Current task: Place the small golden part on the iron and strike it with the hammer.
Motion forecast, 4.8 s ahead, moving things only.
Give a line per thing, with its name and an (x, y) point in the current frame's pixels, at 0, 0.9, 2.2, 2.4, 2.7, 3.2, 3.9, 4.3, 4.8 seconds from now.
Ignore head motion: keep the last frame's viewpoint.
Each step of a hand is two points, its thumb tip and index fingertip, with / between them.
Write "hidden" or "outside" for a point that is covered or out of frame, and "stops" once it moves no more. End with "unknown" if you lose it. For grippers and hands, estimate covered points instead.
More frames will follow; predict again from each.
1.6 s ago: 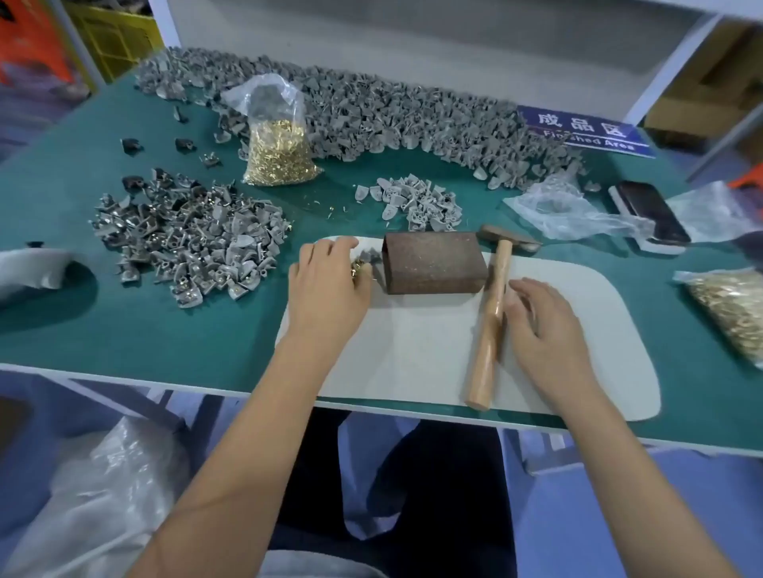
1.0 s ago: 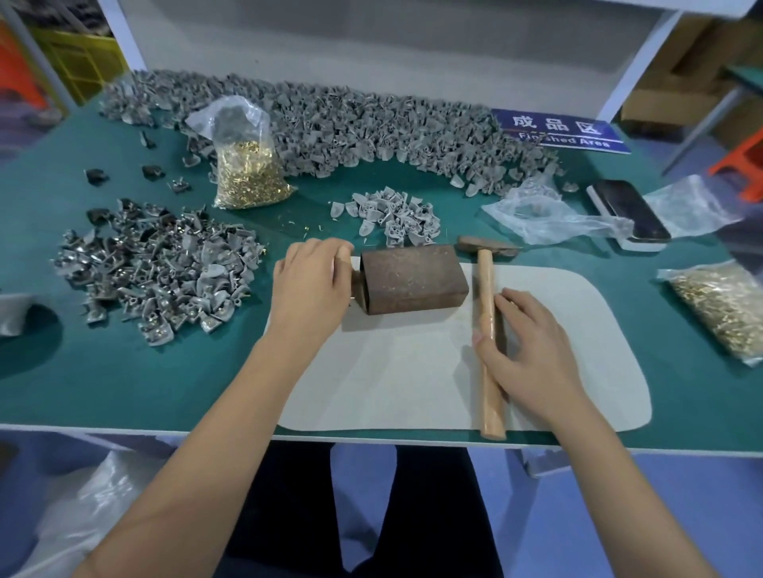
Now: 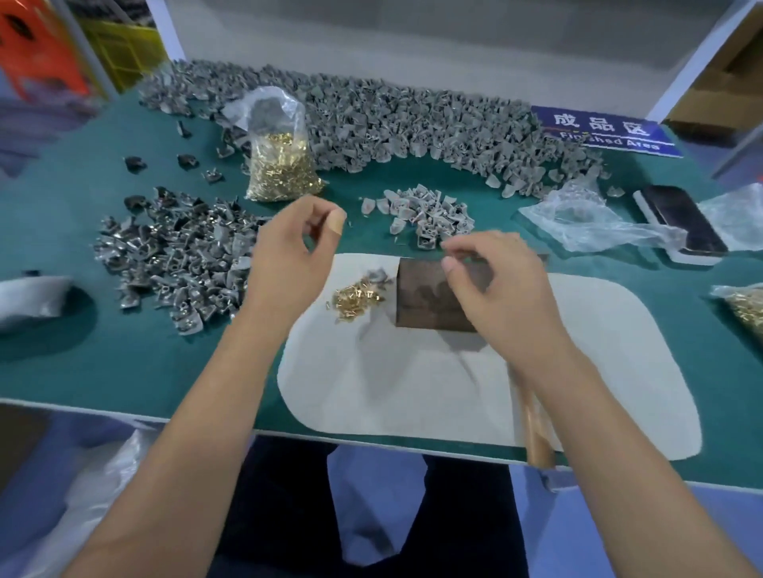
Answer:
small golden pin: hidden hidden hidden hidden hidden hidden (421, 189) (439, 200) (432, 214)
left hand: (334, 212)/(338, 223) (228, 283)/(247, 290) (324, 298)/(321, 301) (319, 292)/(319, 298) (315, 294)/(312, 286) (311, 288)/(311, 292) (416, 190)/(427, 194) (382, 185)/(393, 191) (326, 172)/(325, 184)
right hand: (450, 261)/(444, 248) (234, 239)/(234, 236) (383, 250)/(381, 263) (384, 249)/(382, 259) (383, 250)/(381, 261) (385, 253)/(380, 263) (424, 197)/(424, 183) (442, 201)/(440, 202) (435, 216)/(431, 218)

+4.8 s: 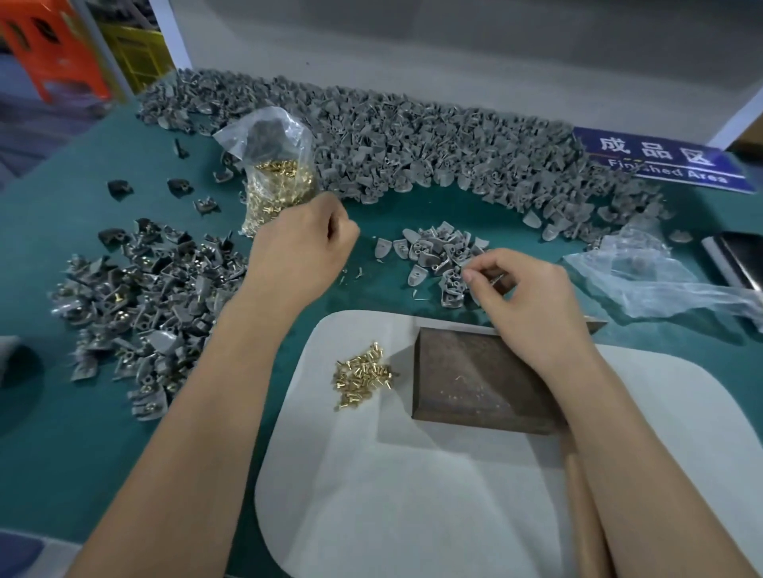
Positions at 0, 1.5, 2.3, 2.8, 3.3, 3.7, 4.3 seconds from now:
small gray plastic part: hidden hidden (413, 274) (449, 263) (457, 257) stops
small golden pin: (465, 269) (454, 266) (454, 264) (454, 263) (461, 255) stops
left hand: (337, 214)/(335, 227) (448, 267)/(451, 271) (416, 276)/(411, 266) (440, 264)/(439, 251) (457, 262)/(461, 247) stops
right hand: (469, 272)/(463, 275) (464, 271)/(456, 263) (470, 261)/(476, 279) (466, 267)/(462, 265) (474, 254)/(469, 255) (474, 257)/(469, 257) (473, 263)/(468, 264)

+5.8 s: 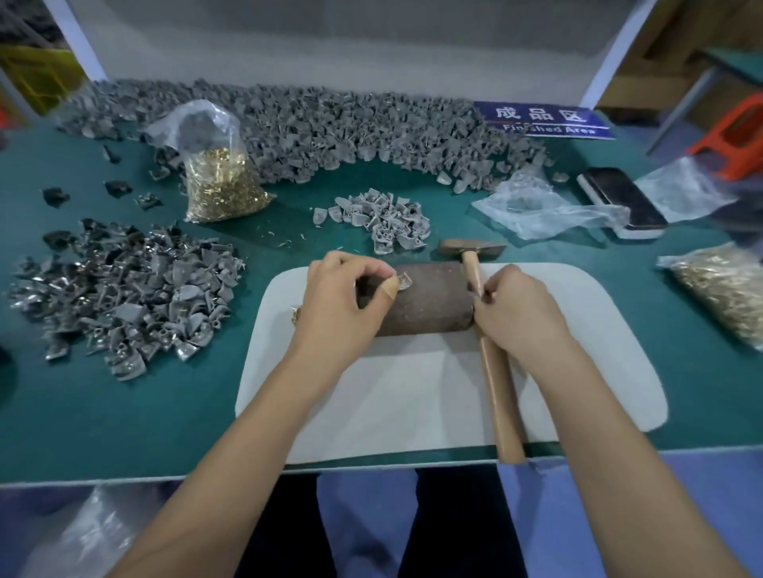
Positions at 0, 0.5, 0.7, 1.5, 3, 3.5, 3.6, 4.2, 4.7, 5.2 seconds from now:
wooden-handled hammer: (490, 343) (517, 264) (490, 296) (458, 292) (450, 292) (452, 287) (452, 287) (446, 293) (450, 281) (511, 325)
small gray plastic part: (403, 281) (399, 284) (399, 291) (395, 292) stops
small golden pin: (403, 280) (399, 283) (399, 290) (395, 290) stops
left hand: (394, 282)/(398, 280) (382, 287)/(386, 286) (385, 294)/(385, 293) (381, 296)/(379, 284) (380, 297)/(382, 289) stops
right hand: (476, 285)/(495, 294) (508, 272)/(514, 256) (478, 281)/(470, 278) (470, 294)/(454, 279) (460, 300)/(449, 298) (457, 296)/(452, 299) (461, 293)/(455, 298) (455, 296)/(449, 294) (453, 292)/(454, 300) (489, 266)/(484, 270)

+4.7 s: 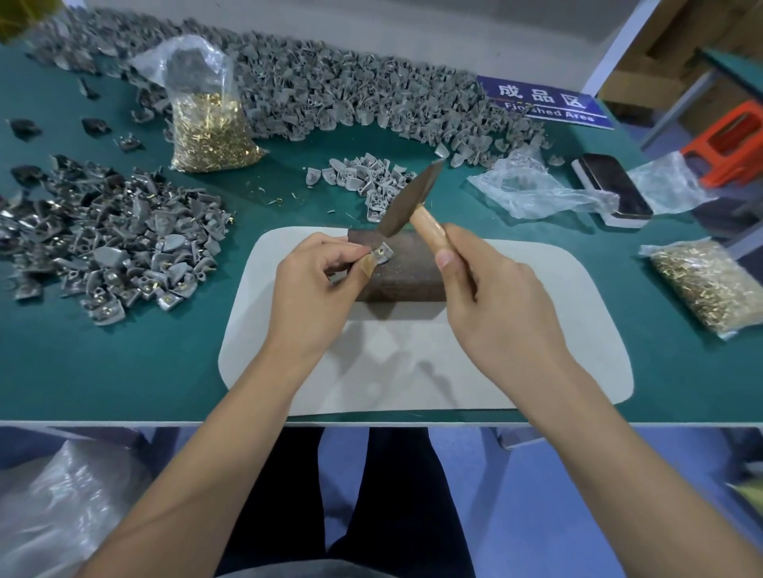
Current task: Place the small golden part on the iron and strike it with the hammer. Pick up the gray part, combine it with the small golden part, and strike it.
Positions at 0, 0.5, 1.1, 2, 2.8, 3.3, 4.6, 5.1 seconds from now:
wooden-handled hammer: (441, 245) (495, 294) (470, 337) (466, 362) stops
small heap of gray parts: (370, 181) (370, 181) (370, 181) (370, 181) (370, 181) (370, 181) (395, 194) (403, 206)
left hand: (371, 255)/(379, 249) (370, 255)/(378, 251) (360, 248)/(365, 244) (123, 215)/(118, 203) (285, 295)/(283, 291) (321, 223)/(328, 233) (411, 176)/(418, 151) (405, 190)/(418, 171)
right hand: (444, 255)/(443, 264) (479, 236)/(474, 240) (444, 231)/(429, 227) (238, 221)/(226, 226) (331, 249)/(326, 249) (355, 225)/(343, 216) (452, 173)/(449, 176) (441, 180)/(438, 183)

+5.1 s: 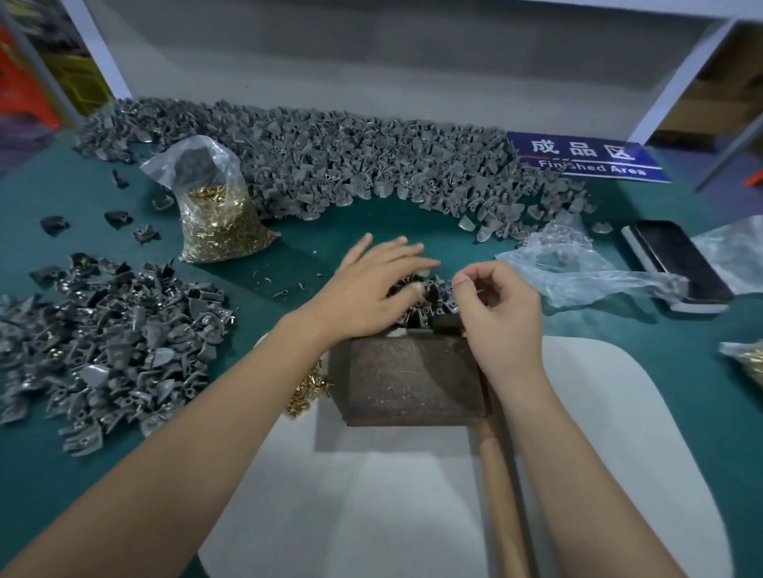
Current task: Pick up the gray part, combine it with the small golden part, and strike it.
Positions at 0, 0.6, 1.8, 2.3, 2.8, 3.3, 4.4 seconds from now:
small gray plastic part: hidden hidden (364, 345) (381, 357) (385, 361) (391, 356) (381, 358)
small golden pin: hidden hidden (396, 347) (389, 350) (386, 357) (393, 353) (382, 354)
small heap of gray parts: (417, 300) (398, 290) stops
left hand: (419, 282)/(435, 257) (366, 246)/(364, 223) (385, 357)/(376, 329) (383, 363)/(377, 351) (380, 361)/(379, 356) (385, 363)/(382, 354) (370, 363)/(373, 351)
right hand: (460, 276)/(456, 281) (506, 273)/(502, 273) (402, 344)/(399, 349) (403, 354)/(398, 352) (400, 361)/(393, 358) (405, 357)/(397, 355) (395, 356)/(385, 355)

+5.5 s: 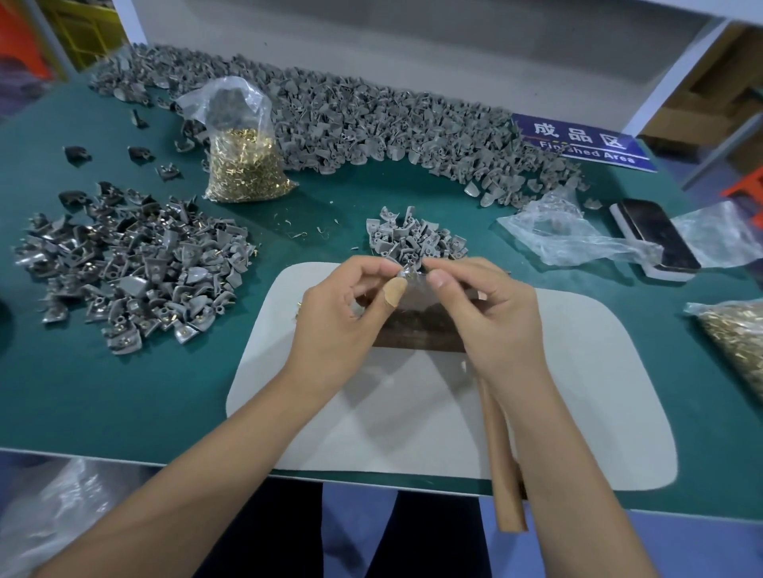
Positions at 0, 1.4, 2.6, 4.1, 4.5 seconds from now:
wooden-handled hammer: (492, 411) (475, 317) (470, 309) (516, 362) (520, 392)
small gray plastic part: (411, 273) (415, 301) stops
small golden pin: (414, 271) (414, 300) stops
left hand: (400, 282)/(399, 272) (403, 301)/(401, 300) (405, 297)/(402, 300) (388, 290)/(400, 286) (397, 305)/(406, 292)
right hand: (438, 273)/(429, 264) (475, 300)/(462, 294) (478, 300)/(465, 300) (498, 303)/(485, 288) (420, 313)/(432, 289)

